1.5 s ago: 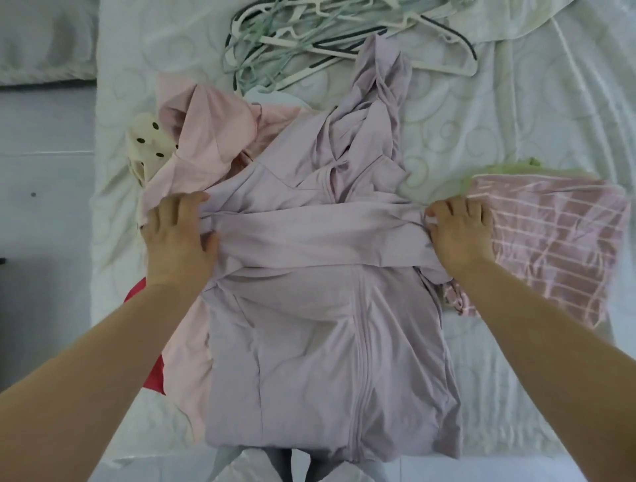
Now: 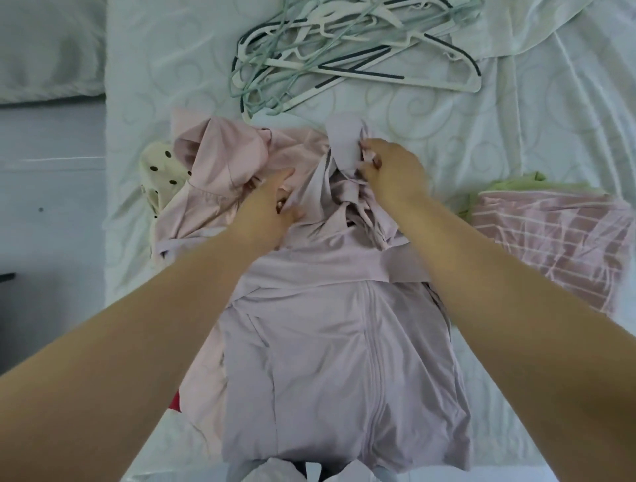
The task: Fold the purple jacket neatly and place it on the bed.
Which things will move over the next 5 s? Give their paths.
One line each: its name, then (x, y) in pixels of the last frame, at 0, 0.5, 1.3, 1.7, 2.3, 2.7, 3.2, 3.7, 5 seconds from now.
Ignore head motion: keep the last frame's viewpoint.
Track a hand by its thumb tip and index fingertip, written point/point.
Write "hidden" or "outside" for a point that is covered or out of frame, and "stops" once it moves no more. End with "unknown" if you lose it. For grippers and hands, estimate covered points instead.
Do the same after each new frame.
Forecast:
purple hooded jacket: (333, 293) (338, 331) (333, 348) (336, 341) (333, 296) (330, 299) (345, 388) (348, 383) (308, 340)
left hand: (304, 204)/(293, 164) (240, 238)/(277, 226) (272, 262)/(267, 225) (235, 244)/(232, 238) (234, 166)/(218, 161) (220, 192)/(212, 174) (212, 432)/(245, 428) outside/(260, 465) (218, 305)/(196, 282)
right hand: (359, 160)/(365, 134) (399, 341)/(391, 342) (357, 415)/(347, 359) (386, 224)/(389, 191) (426, 211)/(435, 203) (416, 221)/(424, 188) (488, 389)/(481, 383) (483, 455)/(459, 412) (395, 310)/(410, 279)

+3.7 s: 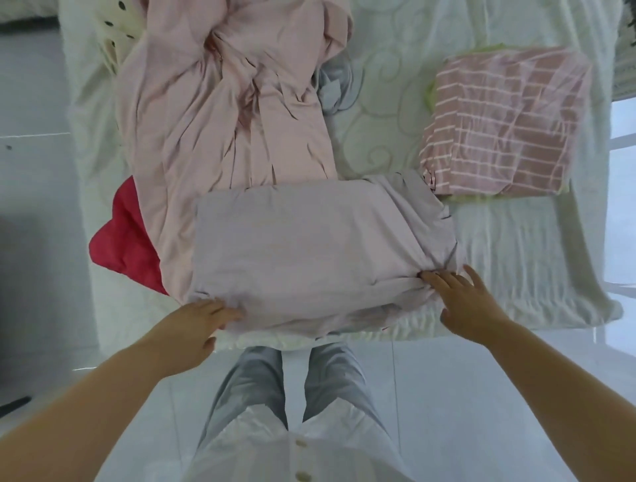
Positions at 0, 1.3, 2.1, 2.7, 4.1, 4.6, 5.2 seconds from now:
purple hooded jacket: (323, 253) (281, 203) (291, 209) (257, 203) (230, 212) (222, 227) (485, 165)
left hand: (208, 341)/(241, 319) (189, 167)/(165, 147) (283, 224)/(272, 176) (255, 136)/(286, 147) (173, 170)/(165, 170) (177, 188)/(171, 189) (428, 86)/(442, 55)
right hand: (450, 313)/(428, 279) (362, 165)/(376, 140) (400, 222)/(428, 220) (323, 216)/(315, 184) (278, 191)/(295, 183) (244, 216)/(270, 174) (565, 155)/(615, 86)

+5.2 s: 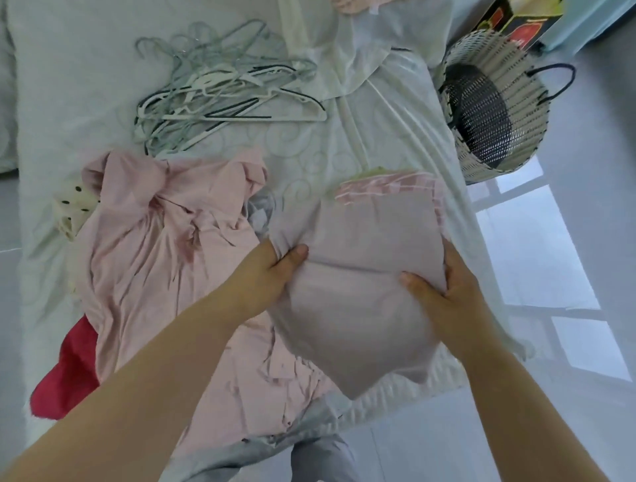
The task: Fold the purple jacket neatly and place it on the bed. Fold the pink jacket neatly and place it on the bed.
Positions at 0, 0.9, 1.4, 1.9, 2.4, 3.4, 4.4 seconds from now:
purple hooded jacket: (358, 283) (392, 214) stops
pink hooded jacket: (184, 278) (184, 278) (184, 278) (184, 278) (184, 278) (174, 278) (184, 242)
left hand: (306, 241)/(313, 219) (353, 189)/(358, 172) (393, 229)/(379, 197) (379, 268)/(371, 204) (211, 276)/(183, 225) (40, 183)/(66, 170) (8, 112)/(52, 109)
right hand: (400, 273)/(414, 230) (395, 190)/(407, 165) (393, 231)/(400, 208) (384, 260)/(394, 219) (239, 280)/(246, 228) (280, 161)/(238, 135) (256, 97)/(259, 75)

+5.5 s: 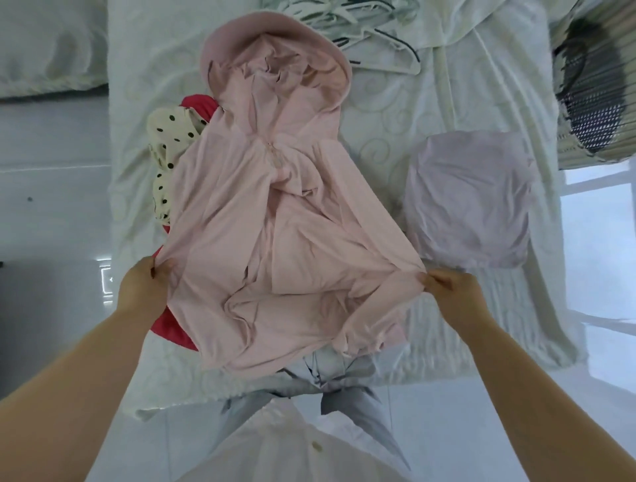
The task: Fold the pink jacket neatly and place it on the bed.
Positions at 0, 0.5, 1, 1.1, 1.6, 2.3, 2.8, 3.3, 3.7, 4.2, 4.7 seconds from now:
pink hooded jacket: (283, 224) (298, 222) (293, 209) (300, 209) (325, 199) (354, 214) (282, 211) (297, 221) (297, 221) (303, 216) (307, 216)
left hand: (164, 262)/(161, 279) (294, 250)/(275, 209) (409, 270)/(407, 234) (416, 273)/(416, 238) (469, 214)/(472, 203) (478, 158)/(471, 154) (371, 224)/(366, 187) (187, 286)/(158, 253) (174, 279)/(172, 253) (199, 255)/(189, 233) (198, 213)/(201, 219)
right hand: (420, 276)/(418, 290) (534, 227)/(519, 223) (422, 284)/(430, 290) (437, 278)/(436, 286) (572, 311)/(576, 293) (569, 341)/(573, 346) (561, 306)/(579, 310) (288, 307)/(285, 287) (219, 304)/(216, 258) (250, 262)/(242, 246) (296, 263)/(287, 232)

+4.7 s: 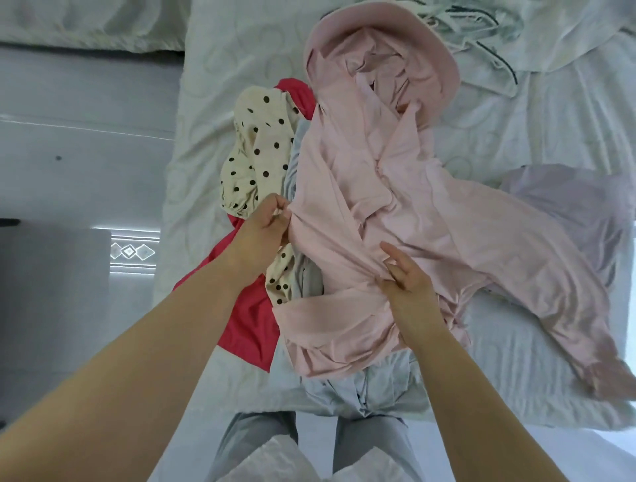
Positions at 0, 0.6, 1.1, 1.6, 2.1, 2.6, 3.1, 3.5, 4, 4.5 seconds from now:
pink hooded jacket: (383, 229) (387, 224) (392, 224) (390, 214) (396, 211) (384, 223) (389, 226) (385, 224) (388, 228) (370, 236)
left hand: (286, 210)/(293, 218) (324, 234)/(331, 220) (361, 211)/(355, 215) (360, 160)/(357, 167) (360, 123)/(358, 135) (337, 238)/(319, 246) (315, 218)/(329, 197) (270, 249)/(278, 219) (253, 248)/(251, 246) (84, 283)/(104, 289)
right hand: (380, 281)/(376, 246) (356, 207)/(389, 236) (436, 168)/(431, 197) (390, 190)/(385, 200) (376, 226)/(382, 256) (377, 233)/(363, 239) (309, 276)/(316, 292) (357, 265)/(373, 249) (271, 279)/(284, 228) (105, 322)/(73, 269)

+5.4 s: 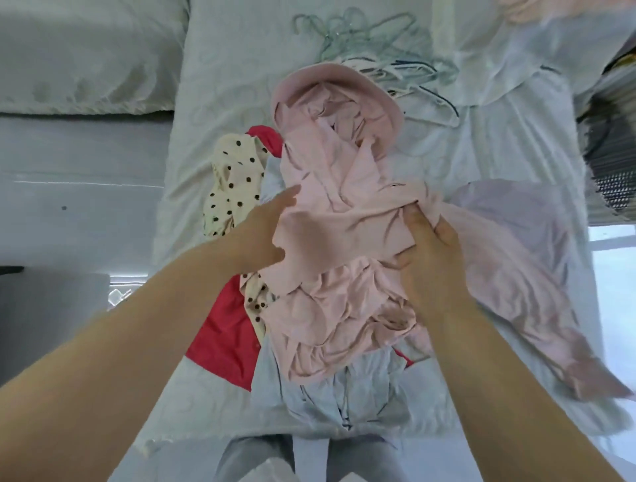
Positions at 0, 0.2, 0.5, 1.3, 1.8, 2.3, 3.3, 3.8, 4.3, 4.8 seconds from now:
pink hooded jacket: (348, 248) (358, 243) (363, 223) (313, 241) (312, 228) (319, 235) (323, 258) (327, 265) (327, 263) (324, 270)
left hand: (277, 250)/(298, 190) (316, 258)/(328, 223) (280, 222)/(259, 215) (158, 204)/(158, 211) (191, 158)/(183, 162) (290, 325)/(282, 305) (191, 347)/(207, 330) (285, 377)/(287, 347) (291, 327)/(296, 321) (319, 340)/(312, 344)
right hand: (404, 204)/(393, 194) (481, 207)/(464, 189) (530, 196)/(540, 172) (320, 238)/(338, 237) (402, 198)/(407, 208) (381, 313)/(386, 288) (459, 347)/(466, 339) (364, 354)/(360, 349) (357, 370)/(358, 357) (357, 426)/(356, 425)

